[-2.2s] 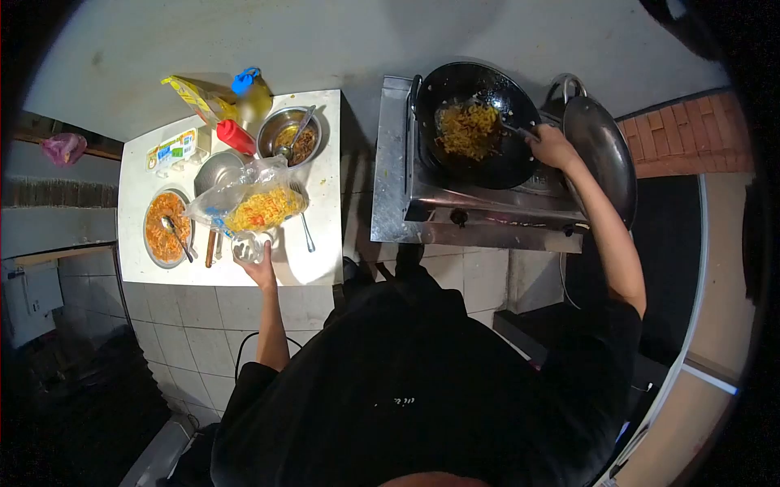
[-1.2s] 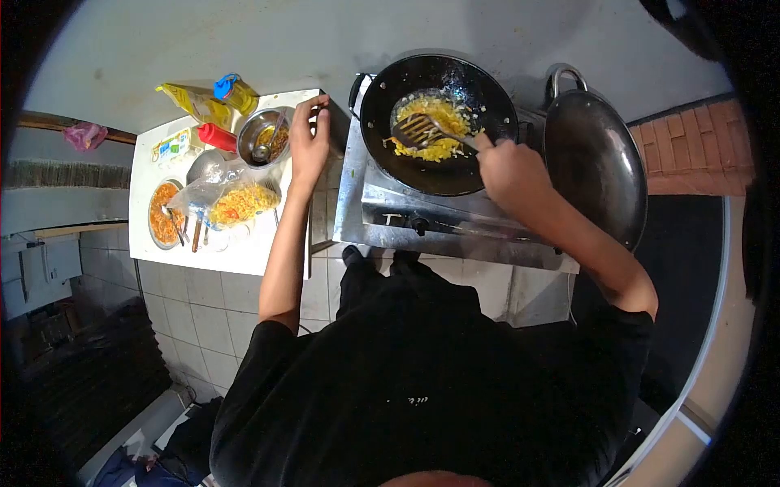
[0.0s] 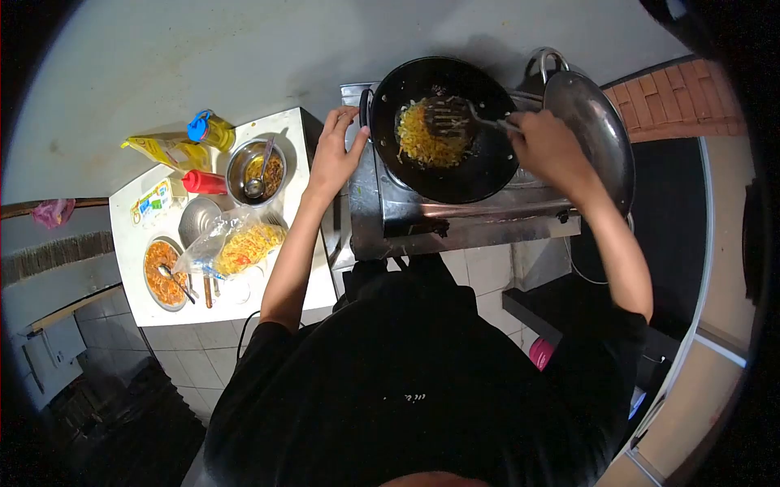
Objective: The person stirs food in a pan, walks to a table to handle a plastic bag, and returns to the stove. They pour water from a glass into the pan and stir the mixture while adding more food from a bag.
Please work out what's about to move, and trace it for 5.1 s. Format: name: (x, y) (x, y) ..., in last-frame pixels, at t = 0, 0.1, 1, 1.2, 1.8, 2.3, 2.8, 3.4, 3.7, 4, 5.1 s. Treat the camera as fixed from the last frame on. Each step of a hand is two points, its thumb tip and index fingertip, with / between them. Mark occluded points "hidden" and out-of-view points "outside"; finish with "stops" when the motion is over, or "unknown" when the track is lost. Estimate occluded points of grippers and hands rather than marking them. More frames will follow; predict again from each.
slotted metal spatula: (475, 119) (462, 129) (465, 105) (472, 104) (461, 126) (489, 120) (479, 124) (470, 118) (504, 107) (474, 123) (470, 159)
left hand: (367, 129)/(358, 111) (367, 129)/(358, 111) (372, 125)/(360, 109) (375, 125)/(363, 109) (373, 123)/(360, 108) (378, 129)/(364, 106) (380, 133)/(363, 108) (383, 135)/(362, 108) (384, 136)/(363, 109) (385, 137)/(362, 111) (293, 241)/(285, 235)
right hand: (516, 132)/(517, 127) (503, 149)/(504, 147) (500, 105)/(500, 103) (513, 107)/(515, 108) (490, 123)/(490, 126) (511, 120)/(512, 123) (496, 118)/(497, 119) (493, 120)/(493, 119) (519, 99)/(522, 97) (494, 114)/(486, 118) (522, 189)/(522, 182)

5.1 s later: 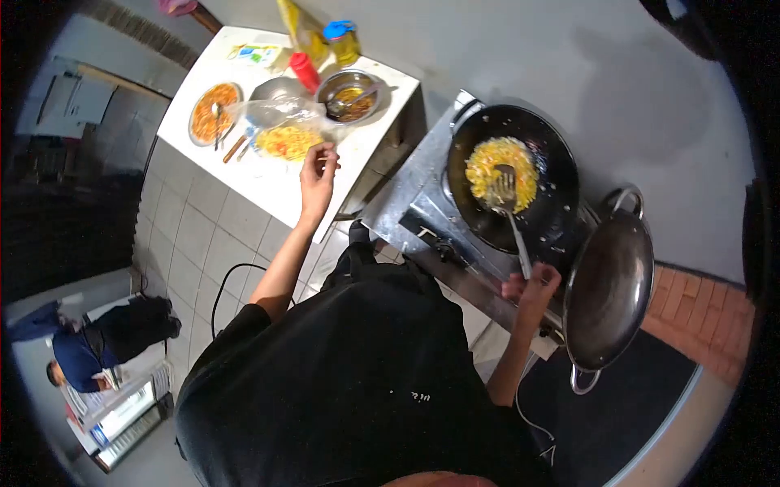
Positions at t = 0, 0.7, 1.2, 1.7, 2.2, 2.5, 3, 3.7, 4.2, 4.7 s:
clear plastic bag of macaroni: (290, 131) (273, 133) (277, 117) (307, 134) (517, 297) (548, 300) (552, 281) (550, 261) (542, 252) (540, 253)
left hand: (335, 155)/(333, 147) (226, 184)/(226, 182) (240, 185)/(239, 181) (277, 138)/(255, 97) (468, 262)/(494, 243) (501, 262)/(522, 282) (524, 251)/(540, 269) (534, 244)/(549, 260) (535, 235)/(549, 255) (531, 222)/(547, 246)
right hand: (535, 263)/(538, 261) (284, 104)/(285, 90) (282, 94)/(276, 92) (299, 94)/(304, 112) (571, 211)/(572, 248) (586, 220)/(585, 245) (571, 214)/(575, 223) (563, 222)/(571, 203) (547, 216)/(555, 196) (553, 201)/(553, 199)

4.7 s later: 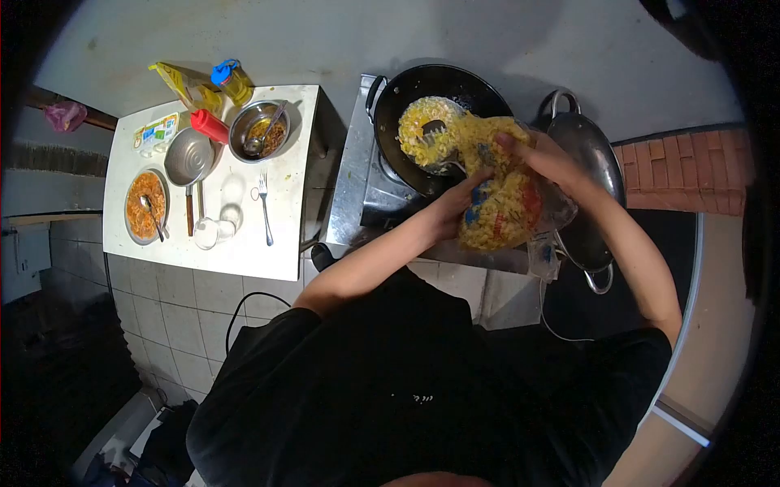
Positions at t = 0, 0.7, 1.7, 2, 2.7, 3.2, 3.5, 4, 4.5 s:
clear plastic bag of macaroni: (506, 189) (509, 197) (487, 205) (481, 207) (200, 220) (193, 191) (187, 197) (195, 190) (197, 185)
left hand: (485, 164)/(509, 179) (486, 157)/(511, 176) (492, 202)/(494, 181) (474, 215)/(470, 172) (174, 251)/(160, 240) (186, 290)/(180, 284) (180, 287)/(176, 281) (186, 279)/(184, 273) (192, 278)/(192, 272)
right hand: (497, 136)/(495, 134) (507, 140)/(507, 144) (540, 192)/(532, 185) (547, 210)/(540, 206) (211, 198)/(195, 194) (185, 173)/(175, 172) (180, 180)/(174, 180) (193, 168)/(193, 161) (195, 165)/(197, 149)

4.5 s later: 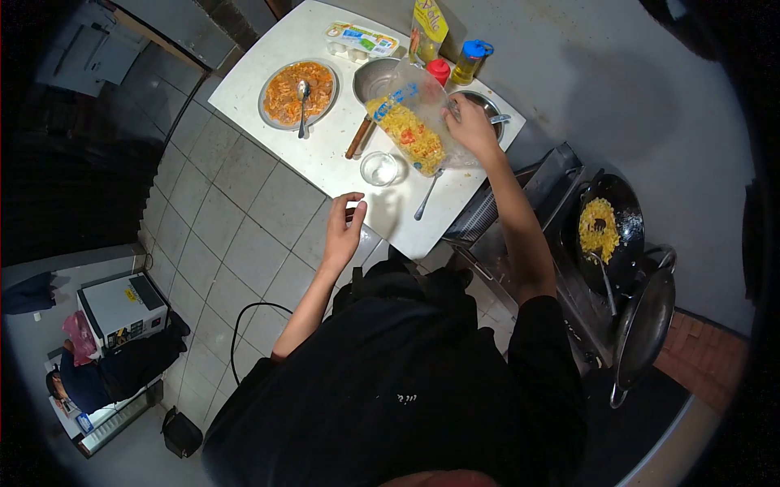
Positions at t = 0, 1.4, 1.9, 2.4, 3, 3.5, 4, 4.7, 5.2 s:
slotted metal spatula: (601, 262) (601, 262) (601, 262) (609, 263) (622, 248) (646, 265) (631, 255) (630, 252) (629, 222)
clear plastic bag of macaroni: (414, 124) (434, 120) stops
left hand: (363, 204)/(361, 198) (472, 204)/(471, 203) (569, 204)/(566, 205) (568, 192)/(564, 194) (594, 181)/(593, 173) (594, 183)/(595, 173) stops
right hand: (445, 111)/(451, 98) (544, 256)/(550, 246) (618, 312)/(617, 309) (620, 305)/(621, 308) (637, 254)/(637, 255) (647, 281)/(653, 274) (645, 259)/(643, 258) (644, 264)/(645, 263) (636, 253)/(638, 240)

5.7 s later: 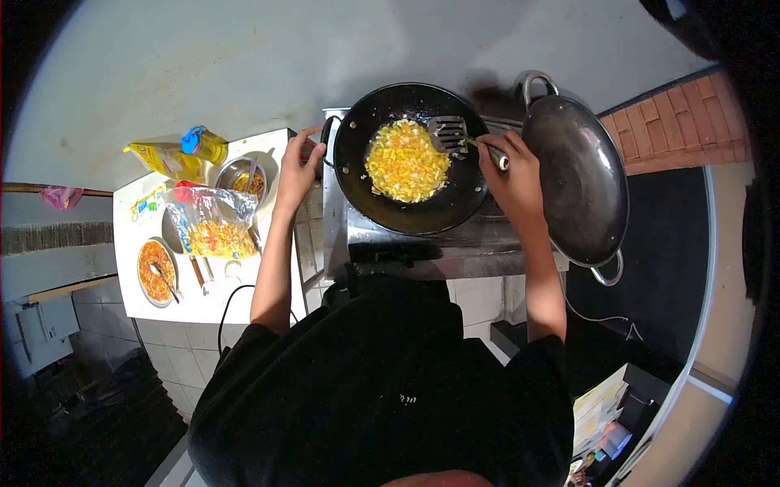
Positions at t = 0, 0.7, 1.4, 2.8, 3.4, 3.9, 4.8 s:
slotted metal spatula: (470, 141) (430, 159) (418, 194) (453, 154) (431, 166) (467, 151) (440, 172)
right hand: (482, 150)/(482, 139) (453, 181)/(448, 176) (438, 233)/(434, 223) (461, 143)/(462, 142) (450, 170)/(448, 168) (468, 157)/(473, 155) (452, 164)/(444, 177)

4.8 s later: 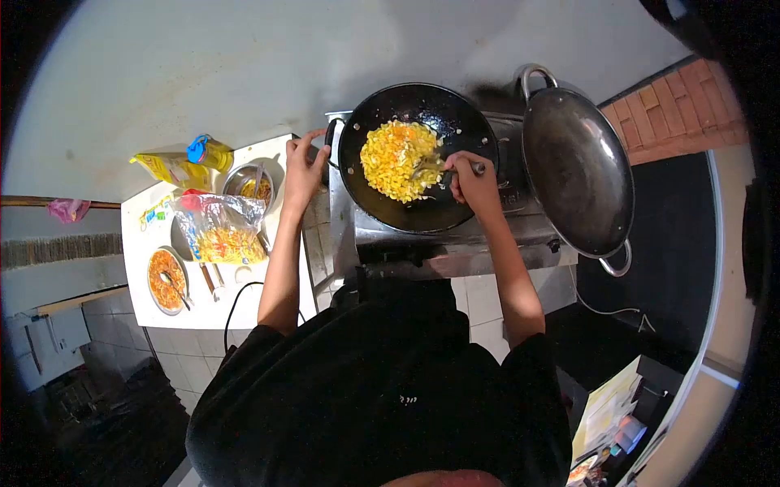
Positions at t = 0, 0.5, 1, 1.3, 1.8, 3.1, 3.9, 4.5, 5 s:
slotted metal spatula: (444, 169) (459, 145) (455, 185) (447, 185) stops
left hand: (328, 149)/(325, 130) (327, 150)/(323, 130) (326, 145)/(317, 128) (356, 183)/(357, 176) (507, 387)/(495, 387) outside outside (391, 475)/(392, 468) (374, 390)/(379, 380)
right hand: (455, 160)/(447, 173) (465, 170)/(463, 166) (462, 203)/(469, 193) (467, 245)/(489, 227) (497, 418)/(493, 418) outside outside (421, 453)/(412, 445) (453, 264)/(474, 236)

